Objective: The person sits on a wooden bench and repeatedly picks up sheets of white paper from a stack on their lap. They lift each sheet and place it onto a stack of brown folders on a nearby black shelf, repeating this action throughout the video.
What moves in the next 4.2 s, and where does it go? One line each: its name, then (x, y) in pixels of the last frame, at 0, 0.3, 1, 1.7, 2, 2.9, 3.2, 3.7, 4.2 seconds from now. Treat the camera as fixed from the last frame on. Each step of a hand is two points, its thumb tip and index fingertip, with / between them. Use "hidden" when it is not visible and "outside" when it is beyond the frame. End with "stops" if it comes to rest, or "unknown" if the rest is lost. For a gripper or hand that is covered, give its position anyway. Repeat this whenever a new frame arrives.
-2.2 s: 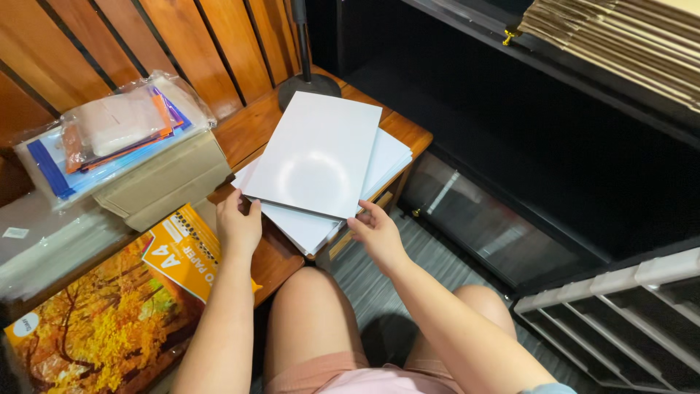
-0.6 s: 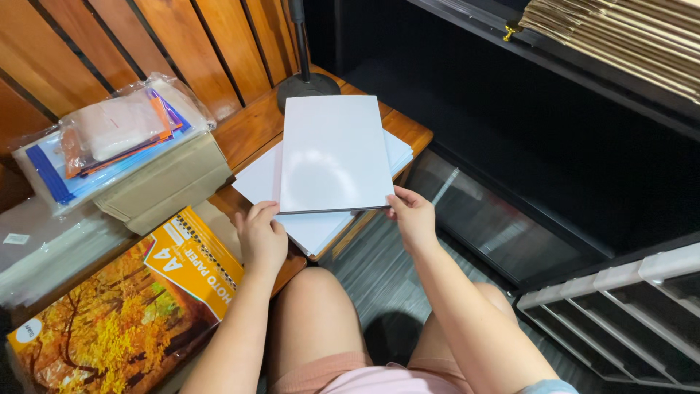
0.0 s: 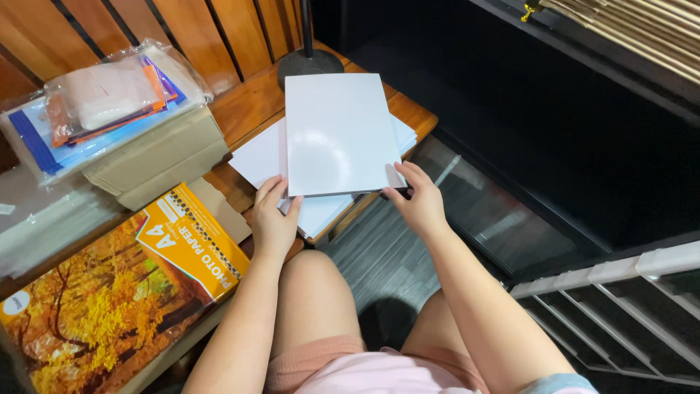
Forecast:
glossy white paper sheet: (341, 132) (342, 133) (341, 132) (340, 131) (341, 130) (342, 133) (342, 133) (343, 141) (343, 170)
left hand: (300, 198)/(286, 180) (310, 195)/(286, 173) (318, 195)/(286, 171) (319, 191)/(286, 169) (317, 189)/(286, 170) (299, 178)/(298, 195) (297, 179)/(298, 195) (298, 194)/(297, 209) (299, 228)/(291, 238)
right hand: (387, 190)/(397, 165) (385, 190)/(393, 170) (382, 187)/(389, 168) (381, 185)/(389, 168) (383, 182)/(389, 169) (401, 171)/(405, 165) (402, 171)/(404, 164) (405, 183)/(407, 172) (410, 211)/(412, 197)

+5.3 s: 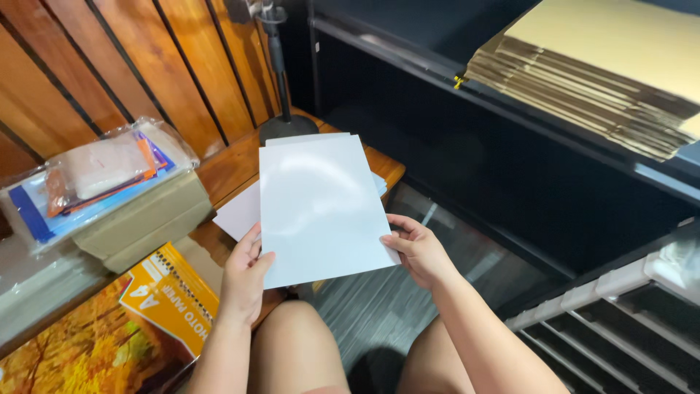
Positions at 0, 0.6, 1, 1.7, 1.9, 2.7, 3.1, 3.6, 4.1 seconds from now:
glossy white paper sheet: (322, 209) (427, 102) (580, 24) (660, 20) (652, 26) (634, 34) (638, 33) (635, 33) (641, 33)
left hand: (273, 255)/(259, 224) (368, 192)/(328, 114) (495, 76)/(460, 18) (572, 45)/(554, 5) (570, 49)/(552, 11) (561, 52)/(540, 22) (559, 53)/(542, 27) stops
right hand: (382, 239)/(384, 219) (512, 154)/(511, 124) (660, 94)/(676, 65) outside outside (688, 72)/outside (694, 70)/outside (683, 76)/outside (677, 88)/(691, 84)

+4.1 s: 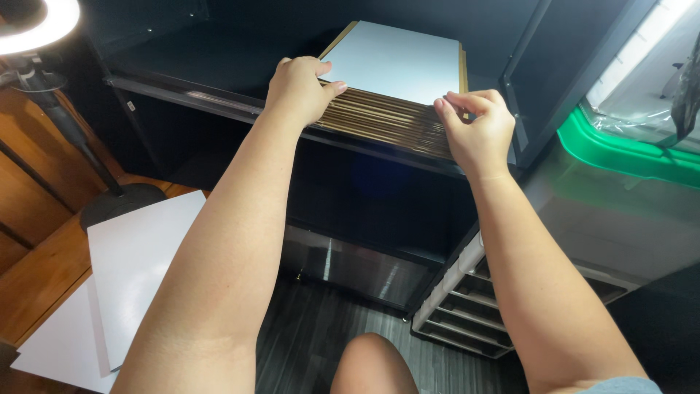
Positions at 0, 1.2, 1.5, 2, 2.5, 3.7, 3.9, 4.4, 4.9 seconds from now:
left hand: (344, 84)/(326, 64) (206, 280)/(193, 263) (125, 354)/(101, 342) (145, 358)/(90, 344) (160, 344)/(119, 324) (161, 338)/(141, 322) (162, 339)/(141, 323) (161, 336)/(139, 323) (154, 332)/(120, 325)
right hand: (437, 101)/(446, 96) (374, 179)/(378, 175) (276, 260)/(275, 254) (216, 314)/(213, 290) (216, 312)/(216, 286) (215, 309)/(218, 287) (216, 310)/(219, 287) (216, 308)/(219, 287) (214, 303)/(226, 278)

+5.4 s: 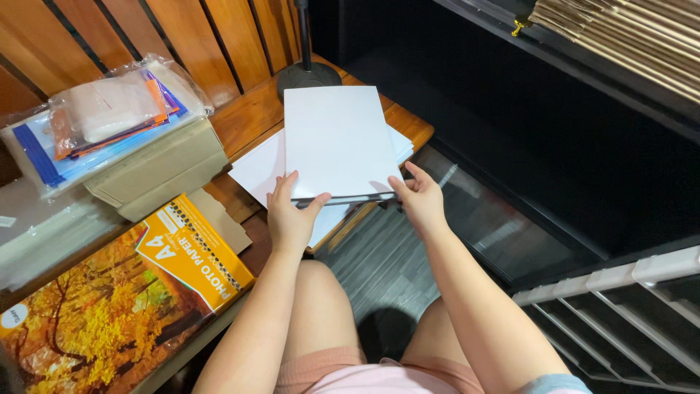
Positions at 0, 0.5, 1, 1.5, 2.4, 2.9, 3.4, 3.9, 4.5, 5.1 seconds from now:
glossy white paper sheet: (339, 141) (339, 143) (341, 150) (343, 165) (345, 163) (345, 160) (350, 160) (429, 66) outside outside
left hand: (332, 194)/(297, 175) (321, 208)/(302, 182) (311, 215)/(301, 194) (315, 236)/(301, 210) (306, 223)/(286, 199) (324, 237)/(289, 196) (324, 230)/(287, 180) (370, 168)/(327, 92) outside outside
right hand: (390, 179)/(408, 166) (395, 181)/(402, 167) (399, 193)/(405, 177) (403, 211)/(408, 193) (403, 206)/(411, 182) (402, 202)/(406, 182) (406, 197)/(411, 170) (517, 130)/(532, 86) outside outside

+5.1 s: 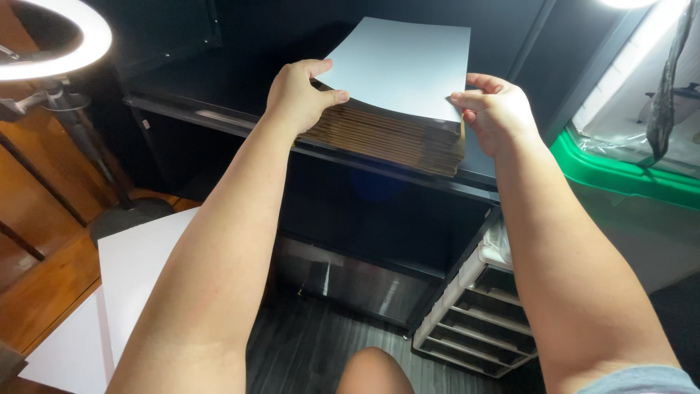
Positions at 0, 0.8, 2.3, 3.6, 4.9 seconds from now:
glossy white paper sheet: (399, 66) (399, 81) (397, 86) (393, 99) hidden
left hand: (347, 96)/(328, 62) (349, 103)/(331, 78) (348, 106)/(333, 86) (173, 342)/(169, 335) (157, 355)/(127, 337)
right hand: (451, 97)/(465, 78) (447, 103)/(458, 85) (445, 109)/(462, 97) (303, 274)/(300, 263) (221, 321)/(220, 298)

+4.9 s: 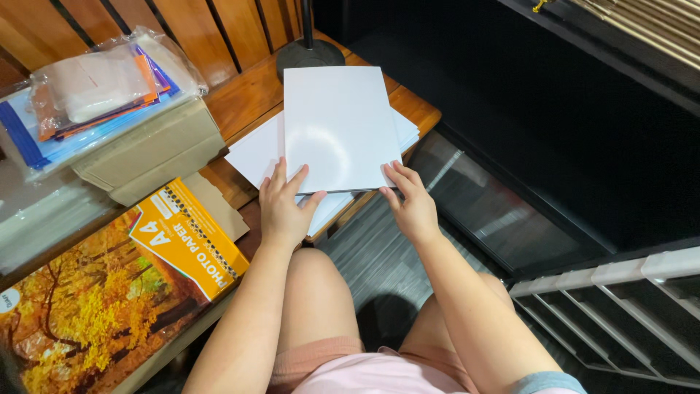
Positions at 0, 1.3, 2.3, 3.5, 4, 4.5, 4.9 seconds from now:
right hand: (381, 189)/(385, 167) (381, 190)/(386, 169) (380, 189)/(386, 169) (383, 182)/(398, 159) (401, 163)/(411, 154) (396, 171)/(405, 157) (396, 173)/(405, 157)

